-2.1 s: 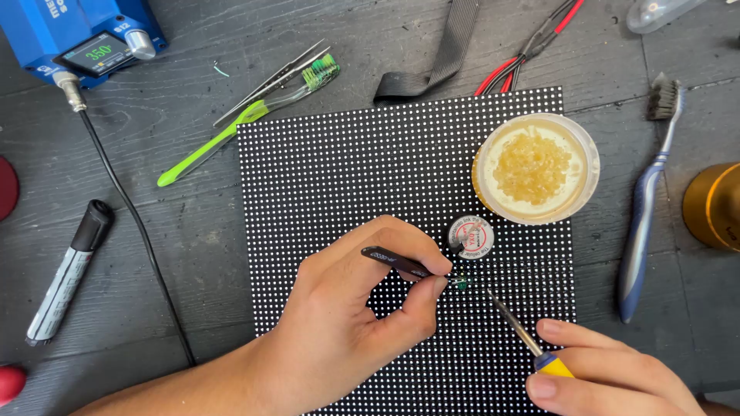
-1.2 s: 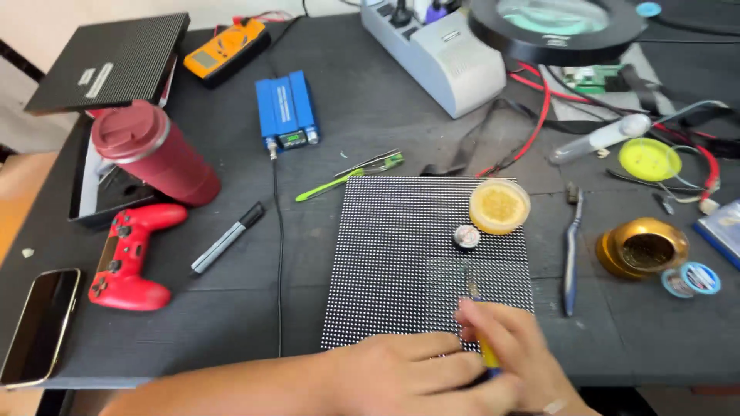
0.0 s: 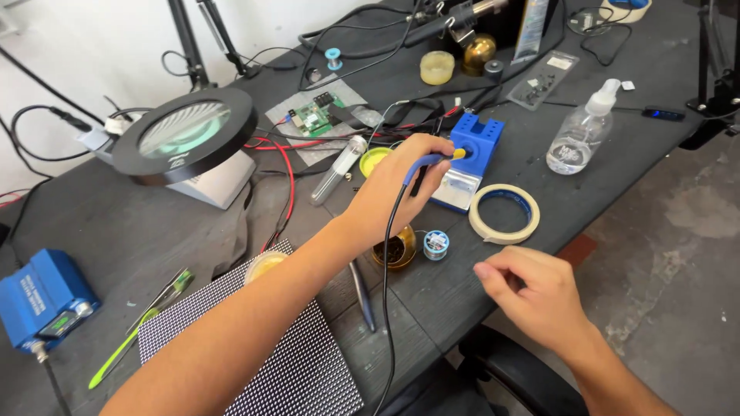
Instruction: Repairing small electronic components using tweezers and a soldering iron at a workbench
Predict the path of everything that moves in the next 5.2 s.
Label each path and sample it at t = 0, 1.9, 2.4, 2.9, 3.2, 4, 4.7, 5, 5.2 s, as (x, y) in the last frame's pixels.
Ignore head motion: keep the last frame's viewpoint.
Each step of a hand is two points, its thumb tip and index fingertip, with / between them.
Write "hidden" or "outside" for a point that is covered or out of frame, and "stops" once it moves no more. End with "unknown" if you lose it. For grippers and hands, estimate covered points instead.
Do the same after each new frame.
black curved tweezers: (419, 180) (37, 385) (57, 359) (75, 335) (124, 330) (314, 308) (275, 319) (261, 320) (264, 320)
silver tweezers: (156, 300) (156, 300) (162, 293) (135, 287) (153, 305) (225, 376) (220, 341) (224, 346) (227, 343)
left hand: (445, 163)/(451, 151) (37, 386)/(42, 381) (94, 340)/(103, 333) (71, 332)/(77, 322) (142, 404)/(141, 376) (110, 403)/(100, 364) (172, 350)/(167, 325) (166, 343)/(170, 337) (177, 343)/(170, 335)
right hand: (480, 269)/(487, 280) (517, 252)/(511, 234) (364, 382)/(354, 378) (313, 390)/(313, 379) (260, 409)/(253, 366) (302, 344)/(300, 317) (263, 330)/(260, 321) (253, 333)/(248, 323) (257, 334)/(250, 325)

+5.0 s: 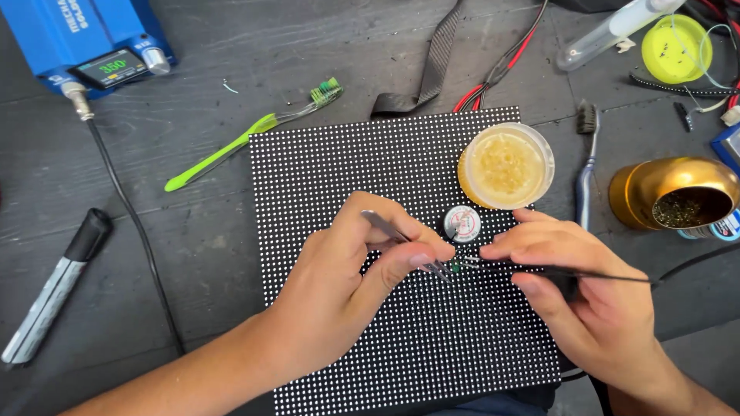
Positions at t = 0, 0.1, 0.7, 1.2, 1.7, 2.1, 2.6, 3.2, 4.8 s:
black curved tweezers: (561, 272) (556, 269) (544, 270) (542, 270) (544, 273) stops
left hand: (422, 254)/(411, 236) (425, 254)/(407, 229) (426, 258)/(436, 245) (419, 252)/(430, 250) (417, 252)/(428, 245) stops
right hand: (526, 279)/(516, 258) (520, 278)/(512, 258) (509, 275)/(505, 259) (508, 275)/(504, 257) (508, 275)/(500, 256) stops

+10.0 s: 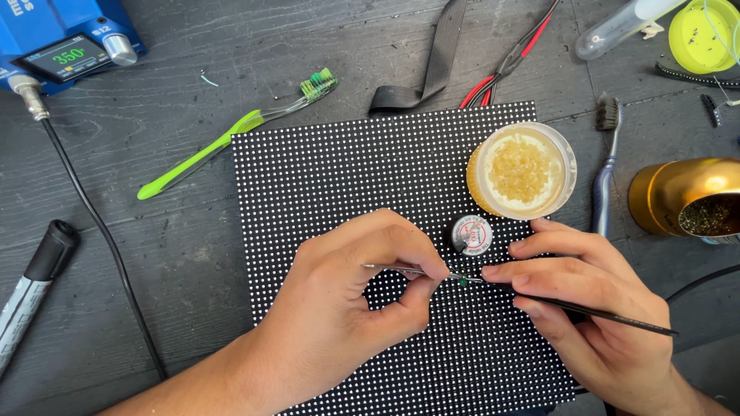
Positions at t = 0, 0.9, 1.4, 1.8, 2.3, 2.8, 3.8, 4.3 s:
yellow and blue soldering iron: hidden hidden outside outside outside outside (696, 350) (657, 379)
black curved tweezers: (570, 306) (675, 314) outside (712, 281) stops
silver tweezers: (408, 269) (389, 252) (448, 313) (606, 278) (633, 254) stops
light blue solder wire spool: (724, 240) (724, 240) (724, 240) (724, 240) (724, 240) (700, 253) (583, 312) (485, 318)
left hand: (421, 279)/(443, 271) (439, 280)/(446, 274) (574, 392)/(588, 322) outside outside outside outside (624, 365)/(636, 390)
right hand: (526, 303)/(516, 284) (653, 329)/(647, 301) outside outside outside unknown

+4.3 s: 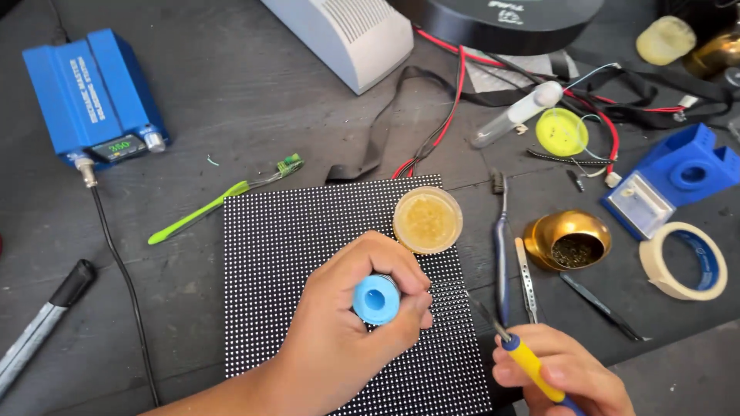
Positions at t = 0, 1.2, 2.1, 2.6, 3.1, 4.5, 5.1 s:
yellow and blue soldering iron: (533, 369) (517, 379) (517, 377) (517, 378) (571, 365) (590, 388) (467, 373)
black curved tweezers: (601, 307) (601, 307) (601, 307) (601, 307) (601, 307) (372, 260) (331, 272)
light blue solder wire spool: (376, 299) (391, 315) (392, 312) (383, 299) (327, 204) hidden (320, 211)
left hand: (424, 297)/(414, 298) (431, 307)/(420, 299) (432, 307)/(421, 299) (424, 292)/(410, 283) (357, 236)/(351, 205) (431, 282)/(428, 247) (338, 254)/(334, 253)
right hand: (563, 413)/(551, 377) (534, 412)/(533, 393) (537, 414)/(533, 388) (537, 414)/(535, 390) outside/(617, 389) outside/(579, 393) (471, 396)/(450, 359)

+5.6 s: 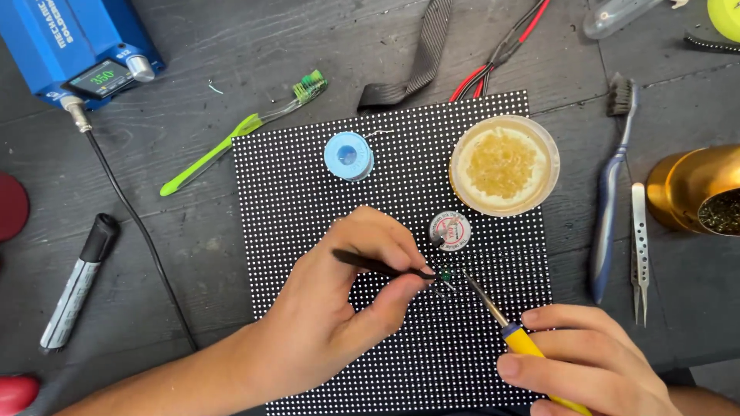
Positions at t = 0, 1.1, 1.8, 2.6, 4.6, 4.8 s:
yellow and blue soldering iron: (530, 352) (519, 353) (512, 353) (505, 353) stops
left hand: (412, 284)/(402, 263) (425, 281)/(422, 268) (424, 273)/(418, 262) (421, 271)/(415, 259) stops
right hand: (534, 407)/(512, 360) (530, 394)/(504, 368) (523, 400)/(497, 371) (514, 398)/(492, 367) stops

